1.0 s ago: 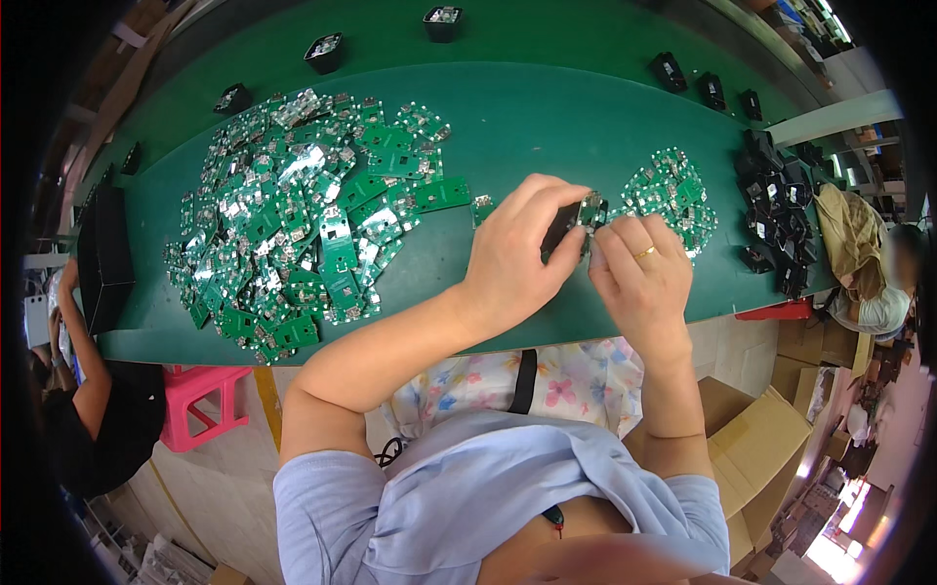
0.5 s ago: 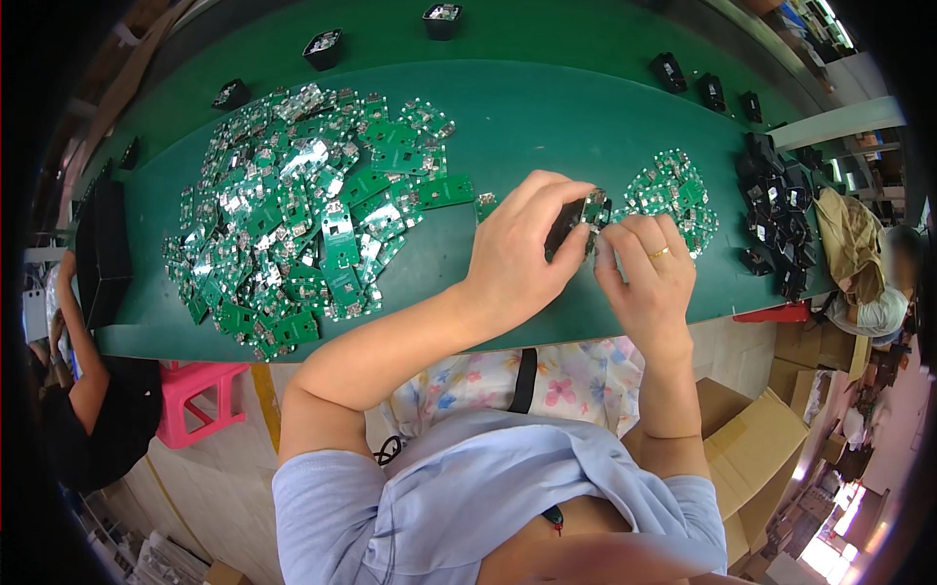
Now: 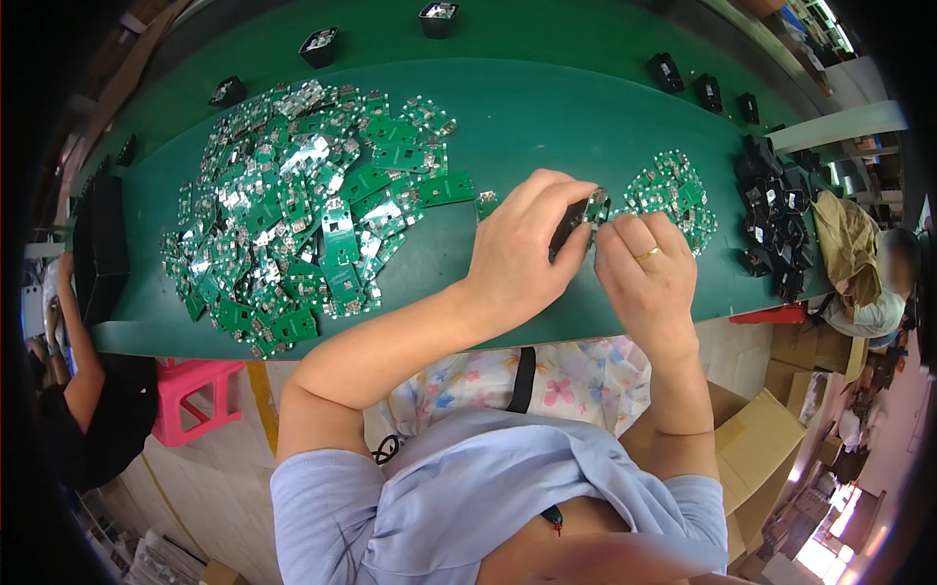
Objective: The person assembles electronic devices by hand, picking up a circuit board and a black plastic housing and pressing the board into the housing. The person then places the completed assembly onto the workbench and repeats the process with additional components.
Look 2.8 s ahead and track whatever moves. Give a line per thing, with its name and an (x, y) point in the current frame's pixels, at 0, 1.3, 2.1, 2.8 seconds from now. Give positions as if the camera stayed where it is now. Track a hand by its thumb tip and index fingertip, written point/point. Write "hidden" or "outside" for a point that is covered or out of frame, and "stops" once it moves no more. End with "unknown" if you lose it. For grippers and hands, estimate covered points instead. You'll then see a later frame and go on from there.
black plastic housing: (571, 224) (573, 227) (594, 212) (593, 236)
green circuit board: (597, 212) (600, 219) (598, 232) (604, 266)
left hand: (581, 227)/(590, 191) (586, 228)/(594, 191) (575, 242)/(583, 191) (592, 233)/(595, 222)
right hand: (607, 248)/(608, 235) (610, 221)/(619, 194) (627, 253)/(644, 234) (641, 281)/(645, 262)

